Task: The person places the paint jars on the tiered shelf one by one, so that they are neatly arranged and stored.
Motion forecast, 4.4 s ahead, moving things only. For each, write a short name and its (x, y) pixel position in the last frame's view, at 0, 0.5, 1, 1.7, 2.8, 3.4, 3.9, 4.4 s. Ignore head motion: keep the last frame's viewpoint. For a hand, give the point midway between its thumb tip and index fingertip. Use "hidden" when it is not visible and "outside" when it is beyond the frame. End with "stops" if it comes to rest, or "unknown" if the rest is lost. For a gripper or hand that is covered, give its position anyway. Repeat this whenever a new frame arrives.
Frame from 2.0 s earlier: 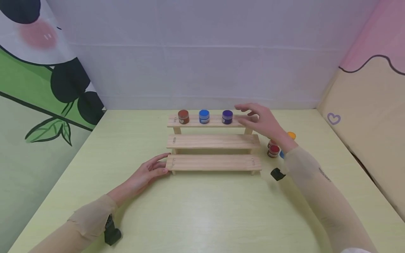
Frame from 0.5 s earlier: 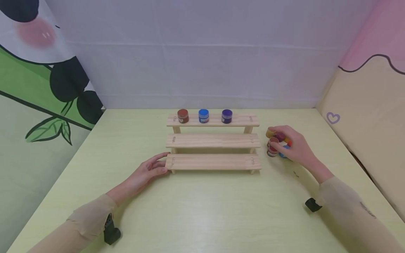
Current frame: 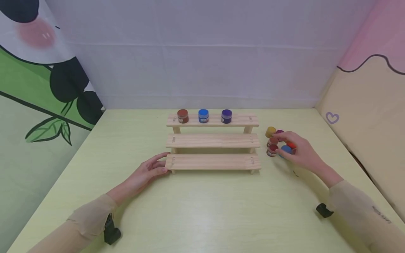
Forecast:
dark red paint jar: (272, 150) (272, 150) (272, 150) (272, 150) (278, 133) (273, 119) (265, 113) (256, 112)
right hand: (269, 144) (268, 149) (267, 150) (265, 150) (270, 133) (266, 119) (258, 112) (249, 111)

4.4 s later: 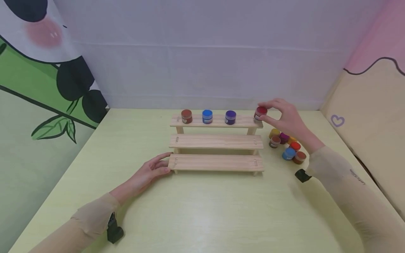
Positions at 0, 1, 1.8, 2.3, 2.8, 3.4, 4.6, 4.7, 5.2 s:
dark red paint jar: (261, 113) (252, 115) (250, 118) stops
right hand: (253, 112) (245, 114) (243, 116) (243, 116) (243, 116) (243, 116) (246, 112) (248, 112) (262, 116)

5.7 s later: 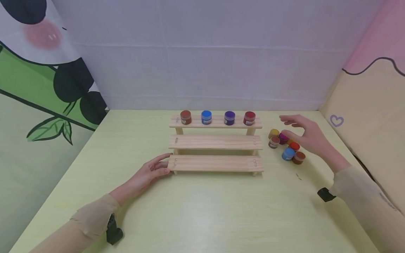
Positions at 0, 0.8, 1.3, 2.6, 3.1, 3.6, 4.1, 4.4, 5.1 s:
brown paint jar: (299, 158) (299, 158) (299, 158) (301, 155) (303, 146) (300, 138) (294, 128) (290, 123) (266, 119)
right hand: (275, 126) (291, 145) (292, 153) (294, 154) (294, 146) (291, 136) (286, 128) (283, 122) (259, 118)

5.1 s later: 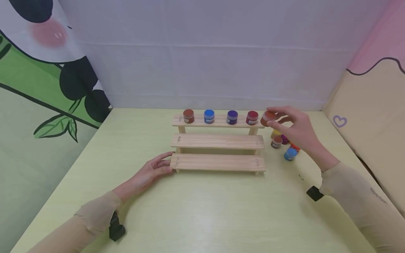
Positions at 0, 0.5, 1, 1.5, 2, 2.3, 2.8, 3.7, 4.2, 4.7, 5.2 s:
brown paint jar: (268, 118) (242, 122) (219, 127) (198, 130) (190, 135) (189, 136) stops
right hand: (261, 117) (236, 120) (212, 125) (192, 129) (184, 134) (183, 135) (183, 136) (186, 137) (195, 135) (212, 134) (236, 134)

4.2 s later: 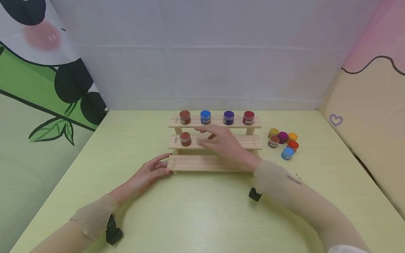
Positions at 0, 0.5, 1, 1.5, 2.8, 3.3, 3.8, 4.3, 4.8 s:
light blue paint jar: (287, 153) (287, 153) (287, 153) (287, 153) (287, 154) (287, 157) (287, 155) (283, 148) (279, 142)
right hand: (191, 136) (208, 135) (232, 134) (262, 137) (279, 153) (281, 157) (279, 153) (276, 148) (272, 142)

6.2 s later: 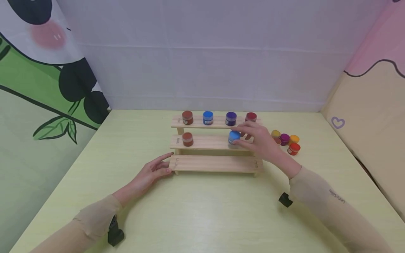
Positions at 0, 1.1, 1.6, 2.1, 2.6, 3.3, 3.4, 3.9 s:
light blue paint jar: (234, 138) (212, 138) (207, 139) stops
right hand: (226, 137) (204, 136) (200, 136) stops

